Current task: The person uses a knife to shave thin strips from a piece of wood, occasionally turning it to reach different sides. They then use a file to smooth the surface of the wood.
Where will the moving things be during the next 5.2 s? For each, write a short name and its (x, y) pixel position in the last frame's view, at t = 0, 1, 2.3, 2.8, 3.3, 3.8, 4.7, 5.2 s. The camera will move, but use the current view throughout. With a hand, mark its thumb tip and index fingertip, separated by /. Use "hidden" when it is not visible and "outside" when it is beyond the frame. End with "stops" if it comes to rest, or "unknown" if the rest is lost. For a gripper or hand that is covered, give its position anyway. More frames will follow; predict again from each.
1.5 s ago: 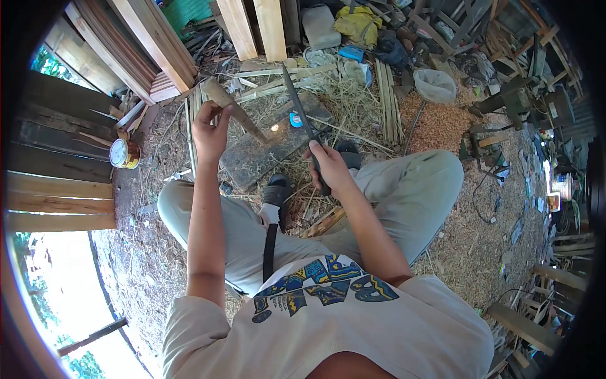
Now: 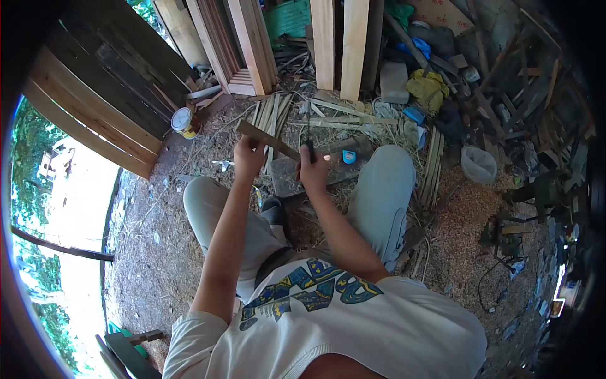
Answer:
flat bamboo strip: (271, 141) (252, 135) (276, 145) (282, 143) (282, 145) (277, 145) (274, 143) (273, 141)
long black-handled knife: (309, 133) (296, 136) (290, 162) (282, 158) (287, 168) (268, 162) (318, 176) (320, 173)
left hand: (265, 140)/(259, 139) (211, 114)/(220, 102) (201, 130)/(219, 139) (228, 141)/(234, 159) (235, 146)/(239, 168) (231, 140)/(236, 160) (236, 147)/(240, 163) (217, 112)/(226, 126)
right hand: (303, 146)/(299, 156) (284, 164)/(289, 165) (291, 181)/(294, 191) (292, 177)/(292, 188) (296, 178)/(299, 189) (282, 181)/(287, 189) (323, 185)/(322, 205) (320, 187)/(321, 207)

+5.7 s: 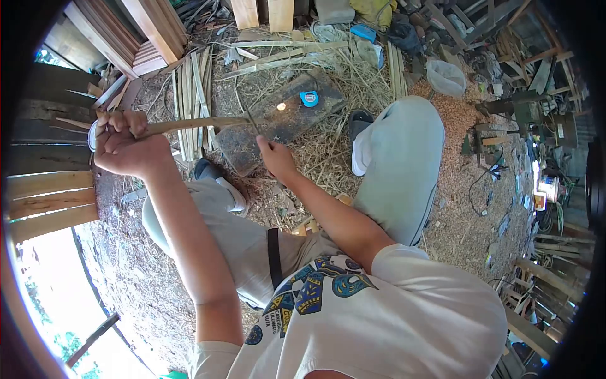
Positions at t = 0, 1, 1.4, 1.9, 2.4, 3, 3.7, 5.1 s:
flat bamboo strip: (194, 123) (182, 115) (177, 116) (188, 114) (189, 111) (202, 103) (228, 102) (247, 120)
long black-handled knife: (254, 125) (231, 108) (231, 99) (233, 102) (235, 99) (235, 91) (241, 119) (215, 119)
left hand: (97, 141)/(106, 118) (126, 86)/(138, 84) (142, 93)/(142, 80) (165, 87)/(160, 81) (167, 86)/(163, 82) (165, 77)/(158, 53) (200, 96)/(170, 64) (213, 116)/(165, 75)
right hand: (260, 139)/(264, 159) (234, 131)/(249, 148) (232, 151)/(244, 158) (239, 151)/(252, 154) (241, 153)/(253, 157) (238, 144)/(250, 141) (257, 153)/(266, 148) (252, 171)/(255, 158)

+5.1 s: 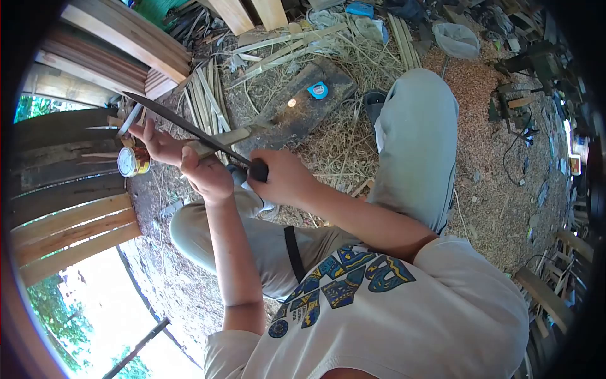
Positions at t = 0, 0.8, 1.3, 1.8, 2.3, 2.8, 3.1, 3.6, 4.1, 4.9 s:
flat bamboo strip: (223, 141) (215, 147) (229, 142) (220, 138) (198, 140) (202, 125) (199, 127) (194, 145) (210, 148) (221, 162)
long black-handled knife: (208, 139) (247, 137) (269, 138) (250, 140) (245, 85) (272, 82) (242, 74) (272, 117) (233, 127) (229, 163)
left hand: (191, 147)/(144, 123) (178, 159)/(144, 124) (178, 157)/(139, 128) (178, 149)/(173, 143) (135, 163)/(141, 159) (149, 156)/(144, 156) (156, 150)/(150, 148) (154, 163)/(149, 158) (189, 168)/(185, 159) (176, 192)/(176, 191)
right hand: (252, 180)/(254, 166) (272, 169)/(275, 162) (285, 174)/(294, 170) (259, 167)/(266, 161) (251, 109)/(261, 109) (273, 105)/(279, 106) (251, 99)/(258, 98) (274, 132)/(282, 127) (252, 165)/(268, 163) (265, 188)/(271, 184)

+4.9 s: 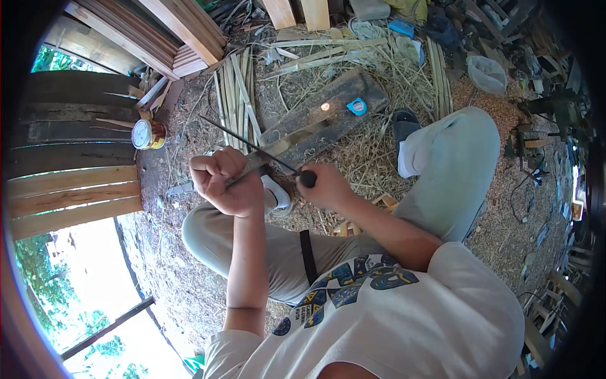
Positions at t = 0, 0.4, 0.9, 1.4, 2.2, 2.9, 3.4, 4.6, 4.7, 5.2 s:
flat bamboo strip: (271, 152) (273, 146) (273, 146) (278, 146) (272, 151) (277, 148) (276, 151) (229, 157) (224, 158) (205, 154)
long black-handled knife: (265, 154) (263, 157) (285, 139) (263, 150) (273, 151) (293, 145) (300, 156) (314, 138) (295, 143) (286, 136)
left hand: (217, 174)/(214, 173) (219, 169)/(224, 174) (225, 165)/(234, 170) (219, 167)/(228, 172) (203, 174)/(220, 173) (203, 167)/(212, 174) (209, 162)/(221, 173) (163, 161)/(193, 161) (163, 159)/(197, 159) (142, 161)/(184, 147)
right hand: (298, 186)/(303, 183) (296, 184)/(301, 181) (301, 173)/(308, 170) (300, 183)/(305, 180) (302, 185)/(306, 182) (304, 177)/(309, 174) (309, 178)/(315, 178) (324, 170)/(331, 173) (307, 170)/(313, 174) (299, 170)/(309, 173)

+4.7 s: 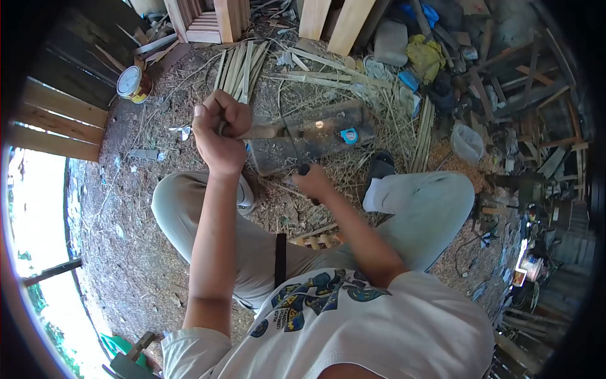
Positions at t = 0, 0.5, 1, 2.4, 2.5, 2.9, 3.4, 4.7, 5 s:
flat bamboo strip: (261, 132) (240, 120) (234, 118) (228, 120) (238, 125) (244, 133) (262, 112) (303, 123) (308, 130)
long black-handled knife: (294, 147) (286, 137) (292, 151) (257, 141) (245, 133) (267, 137) (299, 166) (291, 128) (297, 131)
left hand: (197, 102)/(226, 121) (166, 93)/(215, 102) (165, 83)/(219, 91) (153, 85)/(188, 93) (160, 88)/(196, 99) (179, 90)/(217, 104) (243, 72)/(242, 64) (263, 106)/(260, 98) (266, 115)/(261, 108)
right hand: (296, 176)/(300, 181) (287, 174)/(296, 179) (289, 182)/(296, 189) (263, 178)/(270, 181) (257, 180)/(264, 182) (272, 178)/(278, 182) (293, 182)/(302, 190) (307, 159)/(303, 174) (308, 159)/(303, 173)

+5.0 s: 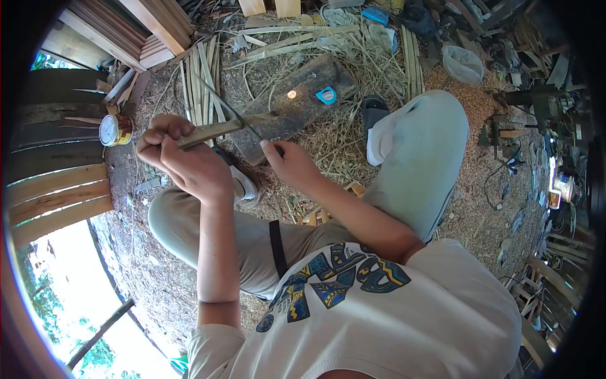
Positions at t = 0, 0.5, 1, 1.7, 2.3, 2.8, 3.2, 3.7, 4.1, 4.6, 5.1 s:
flat bamboo strip: (221, 129) (224, 131) (226, 132) (239, 130) (236, 134) (236, 136) (231, 135) (229, 137) (233, 136) stops
long black-handled knife: (242, 120) (232, 135) (239, 124) (267, 121) (229, 137) (240, 136) (238, 137) (234, 130) (216, 145) (237, 133) (248, 132)
left hand: (171, 139)/(161, 136) (167, 141)/(159, 138) (165, 145)/(160, 142) (171, 138)/(169, 123) (160, 157)/(169, 144) (151, 167)/(173, 154) (145, 158)/(169, 153) (143, 158)/(165, 154) (139, 157)/(161, 154) (144, 154)/(166, 152) (153, 163)/(178, 163)
right hand: (262, 145)/(269, 159) (260, 151)/(271, 163) (261, 147)/(271, 156) (276, 140)/(282, 158) (252, 157)/(264, 166) (256, 154)/(259, 163) (258, 152)/(265, 163) (258, 153)/(269, 162) (253, 162)/(264, 174) (262, 156)/(272, 167) (263, 151)/(266, 160)

